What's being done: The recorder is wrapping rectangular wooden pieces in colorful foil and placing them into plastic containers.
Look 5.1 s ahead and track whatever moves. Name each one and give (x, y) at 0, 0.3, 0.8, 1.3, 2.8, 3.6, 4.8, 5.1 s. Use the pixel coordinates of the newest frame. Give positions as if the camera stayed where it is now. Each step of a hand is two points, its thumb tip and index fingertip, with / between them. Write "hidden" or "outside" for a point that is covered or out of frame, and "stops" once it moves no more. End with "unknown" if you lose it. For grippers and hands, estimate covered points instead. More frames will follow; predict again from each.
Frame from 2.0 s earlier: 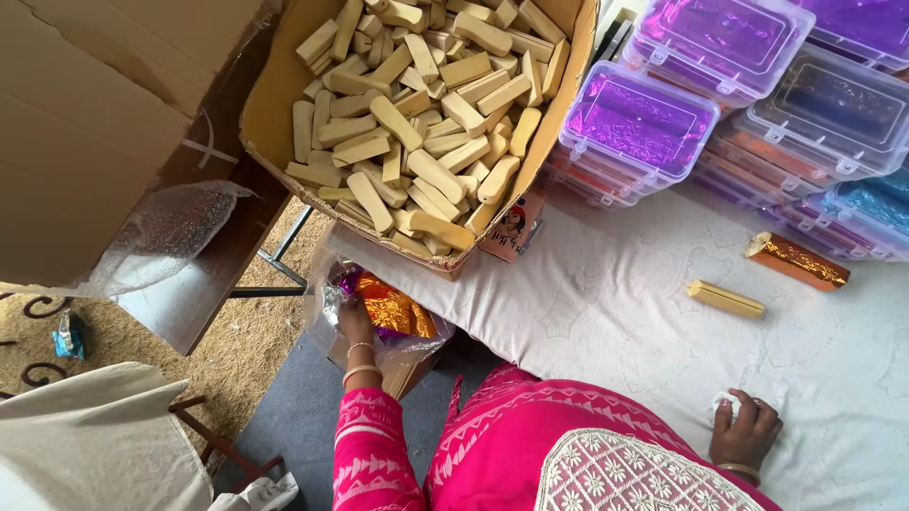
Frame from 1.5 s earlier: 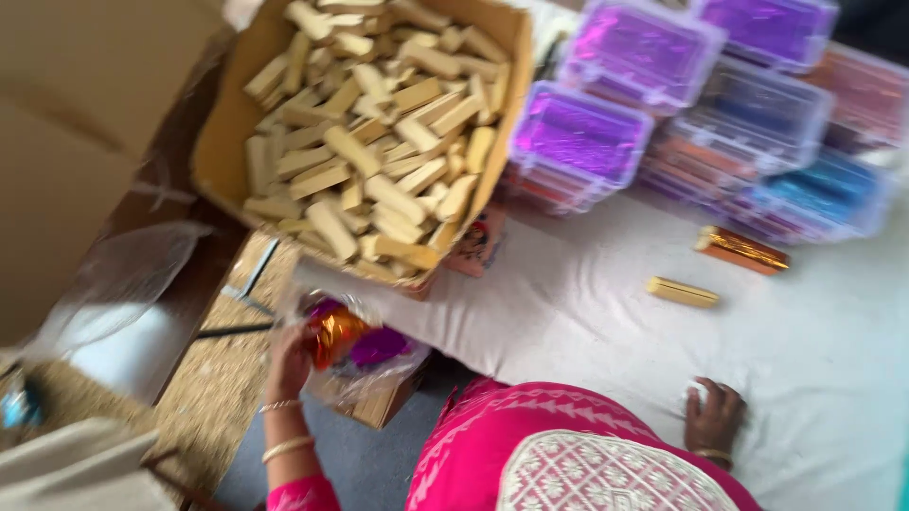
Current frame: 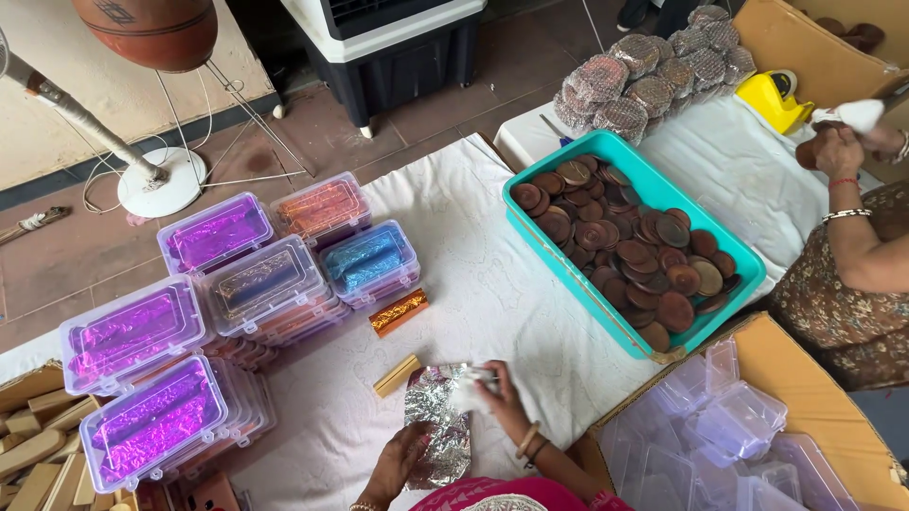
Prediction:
orange and silver foil sheet: (439, 426) (435, 419) (431, 419) (425, 427) (400, 410) stops
small stack of wooden pieces: (396, 375) (396, 375) (396, 375) (396, 375) (405, 398) (399, 399) stops
small white wiping cloth: (466, 393) (414, 424) (281, 427) (256, 453) stops
left hand: (429, 439)/(430, 428) (411, 435)/(405, 413) (284, 444)/(261, 422) (426, 464)/(430, 425) (398, 431)/(365, 396) (376, 410)/(374, 394) (370, 377)/(351, 355) (373, 374)/(370, 372)
right hand: (476, 380)/(482, 369) (422, 437)/(415, 416) (451, 429)/(449, 415) (430, 397)/(423, 381) (412, 407)/(406, 385) (405, 404)/(405, 381) (409, 412)/(397, 384) (410, 412)/(397, 384)

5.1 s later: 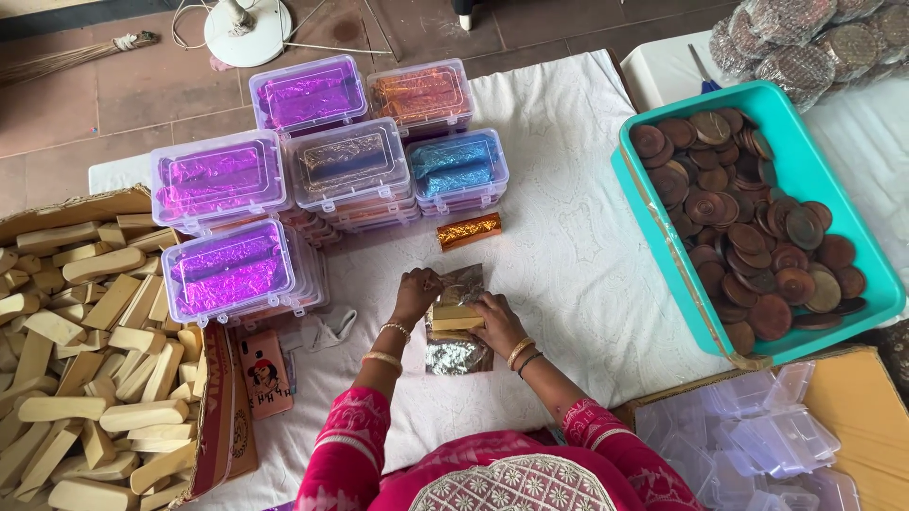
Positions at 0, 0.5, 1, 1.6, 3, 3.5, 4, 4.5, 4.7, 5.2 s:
orange and silver foil sheet: (459, 324) (460, 338) stops
left hand: (442, 287)/(439, 283) (447, 331)/(449, 322) (443, 334)/(451, 326) (446, 338)/(442, 329) (454, 342)/(460, 310) (447, 346)/(461, 315) (448, 340)/(458, 315) (448, 335)/(457, 314) (453, 332)/(459, 309) (452, 331)/(458, 305)
right hand: (473, 332)/(467, 303) (473, 332)/(477, 305) (478, 326)/(470, 314) (481, 325)/(478, 322) (472, 335)/(465, 308) (470, 339)/(469, 317) (466, 333)/(467, 319) (474, 338)/(463, 312) (475, 333)/(461, 304) (478, 331)/(465, 304)

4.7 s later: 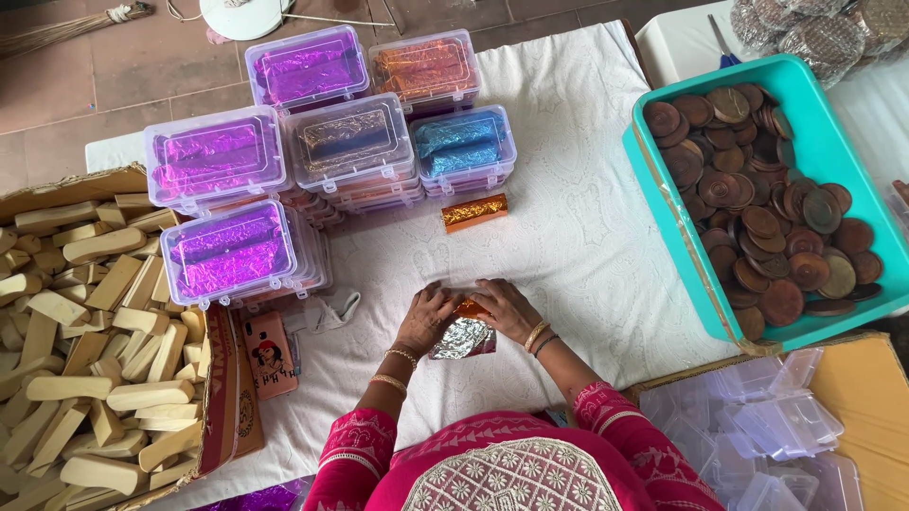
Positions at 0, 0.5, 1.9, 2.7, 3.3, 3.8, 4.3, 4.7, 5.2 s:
left hand: (457, 318)/(464, 294) (456, 316)/(462, 290) (454, 340)/(466, 318) (449, 301)/(454, 287) (452, 315)/(452, 282) (449, 306)/(446, 279) (449, 300)/(453, 291) stops
right hand: (479, 318)/(466, 290) (482, 316)/(470, 290) (472, 328)/(476, 316) (475, 290)/(473, 281) (476, 318)/(480, 272) (475, 307)/(469, 271) (484, 297)/(476, 286) (484, 299)/(477, 292) (473, 298)/(472, 286)

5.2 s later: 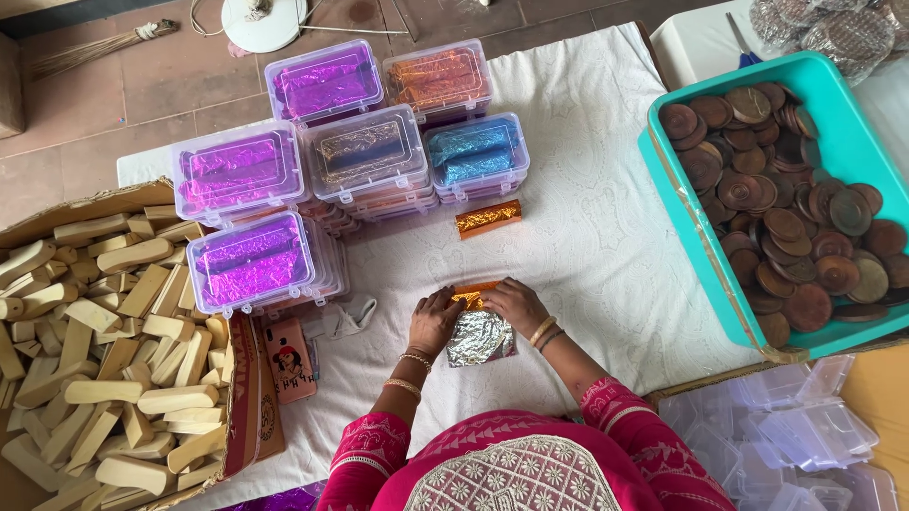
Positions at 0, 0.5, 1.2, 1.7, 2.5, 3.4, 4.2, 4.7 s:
left hand: (456, 309)/(463, 302) (464, 317)/(461, 305) (467, 315)/(463, 299) (462, 318)/(462, 305) (461, 319)/(465, 302) (462, 325)/(464, 310) (453, 327)/(468, 313) (474, 348)/(463, 314)
right hand: (484, 308)/(483, 295) (486, 310)/(477, 282) (489, 310)/(480, 282) (487, 313)/(480, 285) (487, 315)/(480, 297) (490, 318)/(487, 301) (492, 345)/(490, 326) (491, 313)/(491, 307)

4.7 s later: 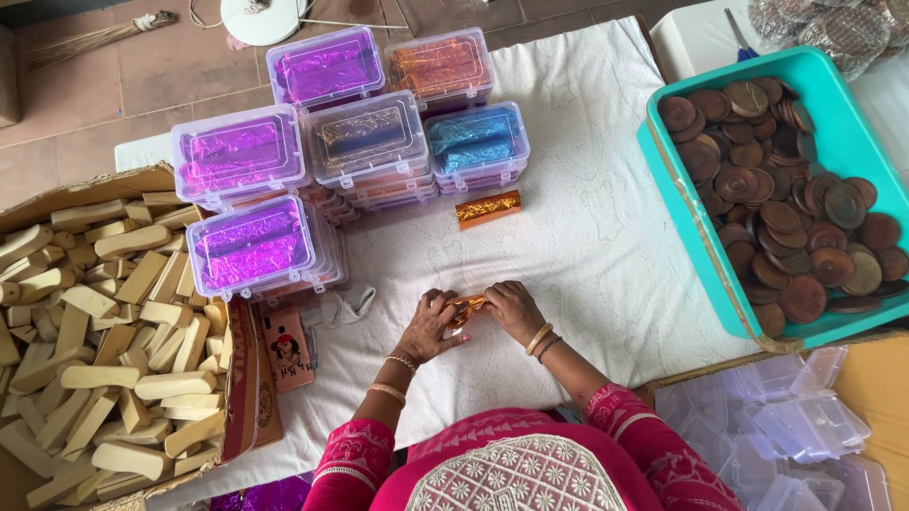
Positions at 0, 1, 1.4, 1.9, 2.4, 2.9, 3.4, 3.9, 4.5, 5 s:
orange and silver foil sheet: (467, 307) (476, 301) (483, 302) (486, 298) (481, 301) (495, 241) (493, 233) stops
left hand: (473, 341)/(461, 306) (465, 308)/(465, 298) (467, 314)/(477, 295) (472, 310)/(478, 289) (473, 305)/(467, 289) (490, 244)/(473, 233) (489, 234)/(470, 226) (460, 273)/(443, 262) (473, 375)/(470, 340) (477, 380)/(477, 346)
right hand: (490, 306)/(490, 300) (479, 296)/(481, 289) (483, 293)/(485, 284) (485, 299)/(485, 285) (495, 305)/(492, 283) (515, 237)/(527, 220) (513, 221)/(529, 208) (554, 252)/(565, 241) (577, 354)/(582, 332) (578, 362)/(586, 337)

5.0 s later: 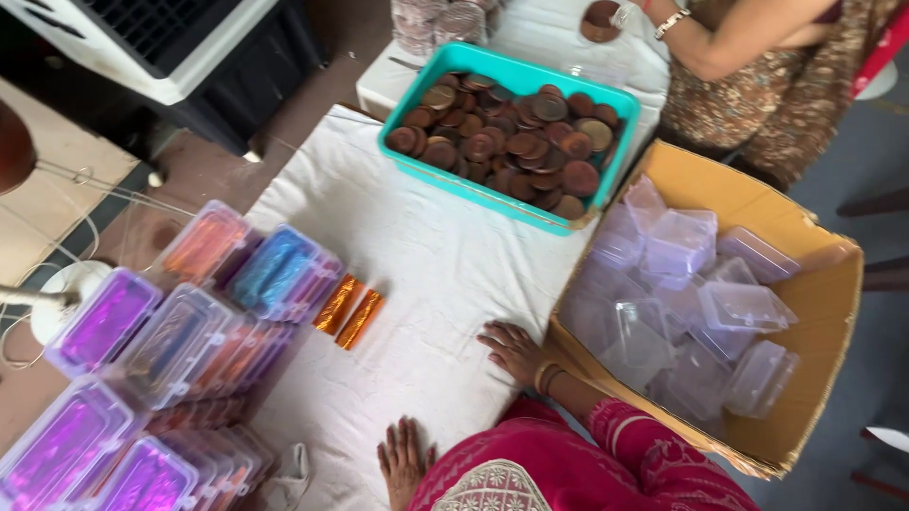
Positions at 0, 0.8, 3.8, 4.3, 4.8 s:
small white wiping cloth: (290, 474) (290, 474) (290, 474) (290, 474) (342, 431)
clear hinged plastic container: (680, 243) (686, 219) (388, 333) stops
left hand: (434, 444)/(409, 417) (429, 420)/(411, 405) unknown
right hand: (490, 358)/(479, 336) (670, 253)/(683, 224) (419, 394)/(414, 376) (414, 395)/(411, 381) (418, 384)/(410, 370)

